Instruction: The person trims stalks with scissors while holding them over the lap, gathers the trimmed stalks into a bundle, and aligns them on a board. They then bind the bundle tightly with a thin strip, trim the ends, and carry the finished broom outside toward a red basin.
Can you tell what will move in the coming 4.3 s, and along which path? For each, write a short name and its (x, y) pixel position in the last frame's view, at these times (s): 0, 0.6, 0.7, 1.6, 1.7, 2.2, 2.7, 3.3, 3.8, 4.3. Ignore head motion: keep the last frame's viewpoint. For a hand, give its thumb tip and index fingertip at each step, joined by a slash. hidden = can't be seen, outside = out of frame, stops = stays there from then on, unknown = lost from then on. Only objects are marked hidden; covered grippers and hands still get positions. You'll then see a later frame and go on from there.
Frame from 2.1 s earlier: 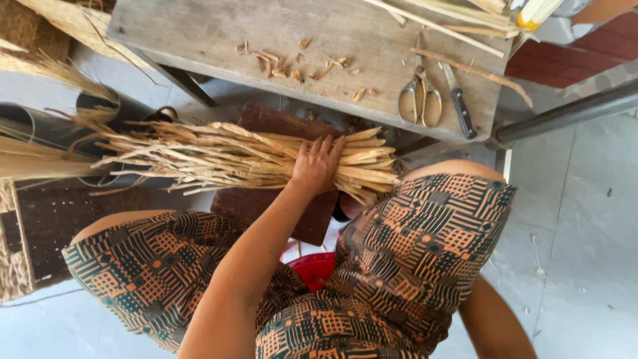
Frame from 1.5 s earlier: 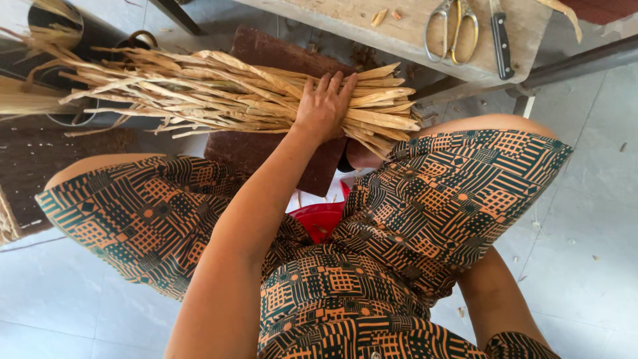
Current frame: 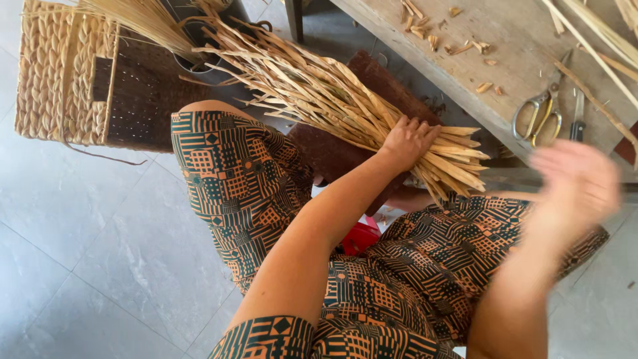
bundle of dried stalks: (349, 112) (340, 101) (339, 100) (339, 108) (337, 108) (341, 95) (338, 111) stops
thin dried binding strip: hidden (356, 83) (358, 79) (533, 234) (551, 250) (376, 210) (386, 168) (375, 169) stops
left hand: (426, 141)/(444, 119) (450, 145)/(451, 118) (449, 138)/(448, 116) (419, 144)/(422, 138) (418, 140)/(419, 136) (414, 125)/(425, 97) (406, 156)/(415, 127) (397, 155)/(416, 120) (402, 145)/(434, 107) (392, 161)/(430, 110)
right hand: (570, 160)/(567, 153) (365, 95)/(364, 91) (371, 91)/(365, 89) unknown

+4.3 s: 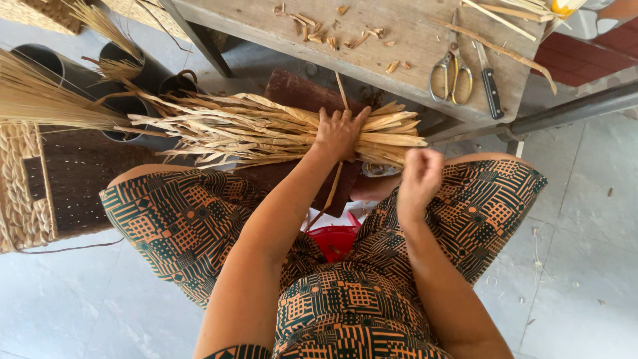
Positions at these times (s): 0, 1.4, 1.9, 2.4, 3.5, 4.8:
bundle of dried stalks: (284, 130) (283, 138) (279, 140) (277, 141) (228, 88) (203, 214)
thin dried binding strip: (339, 170) (358, 132) (361, 129) (350, 129) (356, 36) (264, 179)
left hand: (354, 157)/(370, 99) (362, 113)/(355, 109) (363, 136)/(361, 118) (356, 131)/(352, 129) (345, 95)/(324, 30) (263, 158)/(250, 157)
right hand: (404, 151)/(406, 152) (355, 123)/(358, 105) (361, 112)/(358, 106) (351, 128)/(351, 107) (340, 59)/(339, 57) (235, 158)/(182, 169)

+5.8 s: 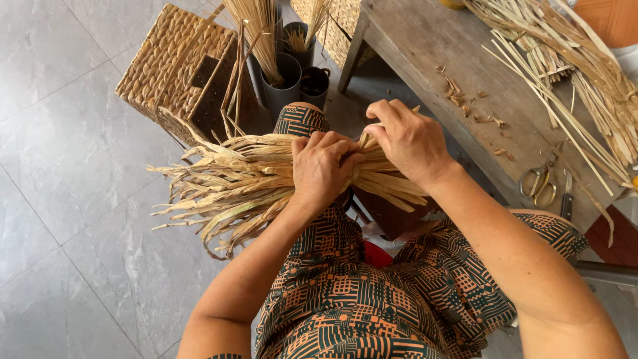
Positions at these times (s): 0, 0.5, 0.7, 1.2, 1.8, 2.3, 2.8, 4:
thin dried binding strip: (363, 145) (353, 168) (356, 150) (356, 165) (354, 171) (354, 169) (350, 174) (345, 163)
left hand: (363, 156)/(356, 149) (358, 165)/(353, 155) (360, 160)/(351, 152) (360, 169)/(356, 157) (352, 155)/(344, 137) (357, 156)/(344, 140) (345, 165)/(346, 151) (340, 162)/(339, 157)
right hand: (369, 132)/(378, 125) (351, 157)/(361, 154) (353, 135)/(363, 128) (356, 160)/(369, 162) (360, 137)/(373, 137) (357, 135)/(368, 132) (362, 167)/(370, 165) (348, 165)/(358, 162)

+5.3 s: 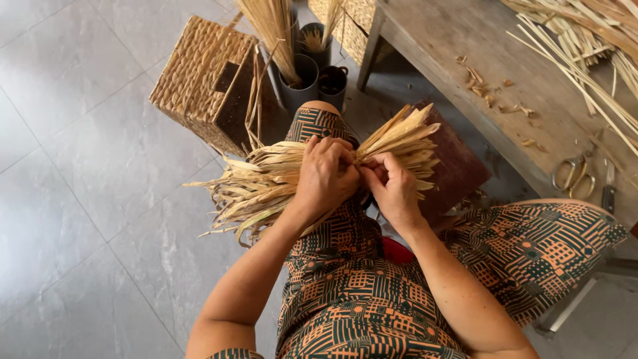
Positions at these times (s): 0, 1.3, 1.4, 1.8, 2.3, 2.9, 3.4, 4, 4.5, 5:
bundle of dried stalks: (304, 175) (332, 218) (332, 217) (327, 225) (322, 234) (316, 231) (310, 229) (305, 220) (111, 284) (212, 262)
thin dried binding strip: hidden hidden hidden hidden hidden (366, 198) (491, 149) (444, 117) (343, 131) (295, 170)
left hand: (352, 167)/(347, 160) (363, 256)/(342, 147) (364, 250)/(340, 150) (362, 243)/(346, 163) (363, 236)/(355, 181) (354, 240)/(340, 181) (347, 235)/(331, 181) (317, 245)/(318, 175) outside/(1, 205) unknown
right hand: (364, 168)/(369, 165) (353, 258)/(366, 168) (352, 253)/(363, 174) (344, 262)/(362, 164) (382, 201)/(380, 191) (369, 198)/(371, 181) (602, 113)/(600, 125) (521, 141)/(517, 137) (466, 156)/(466, 149) (356, 193)/(353, 188)

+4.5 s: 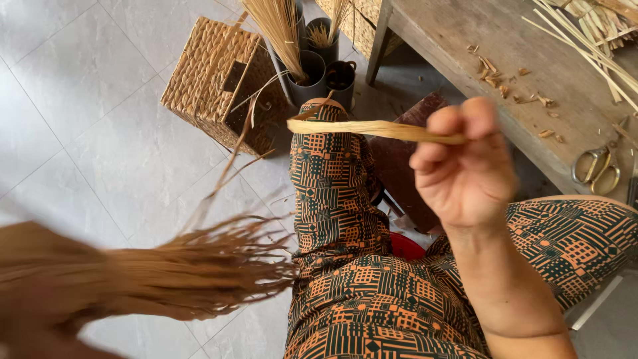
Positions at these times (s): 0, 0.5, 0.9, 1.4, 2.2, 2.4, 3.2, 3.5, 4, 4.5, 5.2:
bundle of dried stalks: (130, 279) (224, 259) (298, 243) (284, 235) (319, 207) (316, 209) (313, 222) (318, 219) (320, 223) (324, 216) (326, 215)
thin dried binding strip: (349, 128) (301, 168) (320, 180) (310, 172) (327, 147) (324, 146) (365, 189) (374, 191) (370, 200) (363, 198) (362, 202)
right hand: (475, 150)/(476, 143) (363, 190)/(360, 185) (382, 219)/(382, 214) (361, 216)/(358, 212) (473, 215)/(473, 208) (493, 224)/(494, 216) (351, 166)/(351, 160) (365, 139)/(367, 139) (367, 162)/(366, 168) (370, 200)/(363, 189) (379, 216)/(372, 215)

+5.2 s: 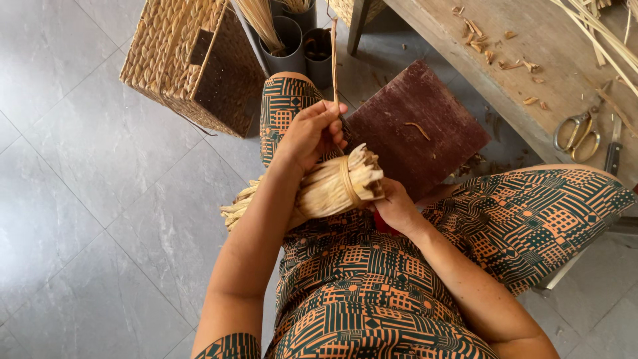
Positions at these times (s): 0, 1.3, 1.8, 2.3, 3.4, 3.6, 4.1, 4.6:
bundle of dried stalks: (311, 194) (313, 179) (311, 188) (318, 185) (325, 211) (328, 206) (331, 211) (339, 201)
thin dried binding strip: hidden hidden hidden hidden (324, 215) (323, 212) (328, 216) (338, 206)
thin dried binding strip: (347, 179) (336, 154) (351, 159) (350, 152) (371, 173) (370, 169) (375, 176) (356, 138)
left hand: (334, 110)/(341, 111) (329, 81)/(334, 85) (326, 79)/(334, 81) (330, 79)/(338, 82) (352, 135)/(360, 142) (357, 120)/(362, 123) (351, 122)/(352, 125) (349, 106)/(353, 114)
right hand: (365, 193)/(358, 191) (355, 183)/(347, 188) (371, 180)/(363, 175) (357, 168)/(354, 159) (407, 193)/(397, 187) (420, 201)/(399, 207) (409, 217)/(404, 237) (357, 157)/(358, 151)

